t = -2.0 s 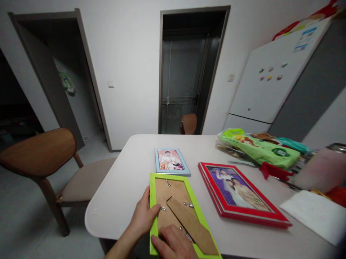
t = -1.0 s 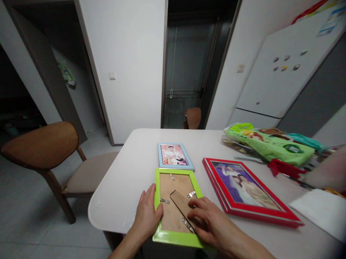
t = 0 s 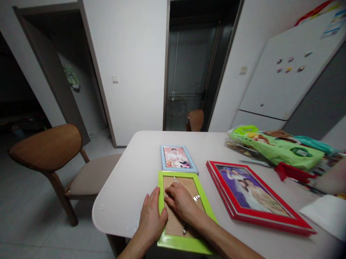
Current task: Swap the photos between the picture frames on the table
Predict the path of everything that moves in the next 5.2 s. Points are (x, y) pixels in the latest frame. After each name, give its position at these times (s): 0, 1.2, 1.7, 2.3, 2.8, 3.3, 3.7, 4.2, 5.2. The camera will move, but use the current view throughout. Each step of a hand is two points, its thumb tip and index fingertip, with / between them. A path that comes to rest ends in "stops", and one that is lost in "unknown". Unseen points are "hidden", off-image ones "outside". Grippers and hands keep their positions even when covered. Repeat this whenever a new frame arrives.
lime green picture frame: (183, 210) (187, 213) (191, 213) (194, 213) stops
brown backing board with stand: (182, 209) (185, 210) (143, 199) (134, 205) stops
photo of woman in yellow dress with cream card back: hidden hidden (187, 209) (188, 205) (160, 196) (161, 204) (161, 205) (161, 204) (195, 207)
left hand: (163, 210)/(159, 189) (167, 205)/(161, 190) (137, 192)/(138, 193) (178, 203)/(169, 183) (157, 187)/(152, 168) (142, 202)/(145, 185) (142, 203)/(144, 188) (161, 243)/(167, 209) (178, 228)/(174, 202)
right hand: (169, 195)/(169, 198) (196, 214)/(188, 206) (201, 199)/(201, 188) (206, 197)/(208, 178) (206, 195)/(205, 180) (206, 196)/(205, 185) (205, 196)/(204, 187) (176, 198)/(172, 190) unknown

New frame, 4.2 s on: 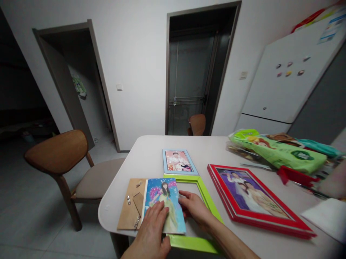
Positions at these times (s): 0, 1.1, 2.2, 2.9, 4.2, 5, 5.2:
brown backing board with stand: (138, 204) (138, 204) (141, 204) (176, 198) (189, 205) stops
photo of woman in yellow dress with cream card back: (163, 205) (195, 208) (191, 209) stops
left hand: (163, 240)/(169, 209) (179, 227)/(175, 203) (135, 237)/(135, 205) (174, 229)/(166, 195) (191, 257)/(182, 219) stops

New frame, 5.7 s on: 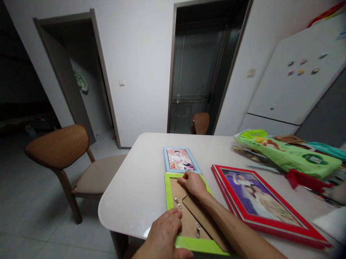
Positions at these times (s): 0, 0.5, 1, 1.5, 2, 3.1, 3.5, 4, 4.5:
lime green picture frame: (191, 210) (192, 210) (191, 210) (195, 208) (238, 196) (259, 192) stops
brown backing board with stand: (190, 208) (191, 208) (190, 207) (194, 206) (235, 191) hidden hidden hidden hidden
light blue picture frame: (181, 160) (181, 160) (181, 160) (181, 160) (181, 160) (183, 159) (184, 188) (189, 190) (175, 190)
left hand: outside/(184, 230) outside/(184, 232) outside/(182, 236) (194, 253)/(194, 232) (244, 238)/(207, 192) (193, 180)/(189, 168) (197, 232)/(191, 207) (208, 226)/(205, 203) (162, 210)/(154, 192)
right hand: (180, 179)/(183, 181) (176, 203)/(175, 208) (211, 243)/(195, 240) (226, 207)/(219, 196) (239, 199)/(214, 192) (235, 199)/(224, 187) (211, 212)/(210, 196) (218, 211)/(214, 193) (193, 228)/(187, 208)

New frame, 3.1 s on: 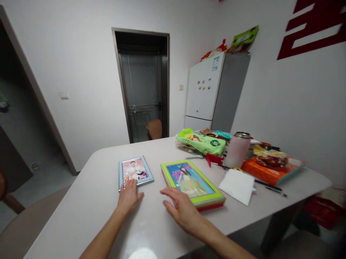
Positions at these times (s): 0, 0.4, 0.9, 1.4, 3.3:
light blue picture frame: (135, 172) (134, 204) (129, 208) (123, 212) (134, 213)
left hand: (144, 191)/(140, 179) (145, 248)/(140, 222) (142, 241)/(139, 217) (103, 246)/(96, 226) (112, 238)/(111, 218)
right hand: (168, 198)/(162, 190) (155, 219)/(155, 202) (154, 217)/(153, 200) (138, 248)/(133, 227) (115, 220)/(116, 220)

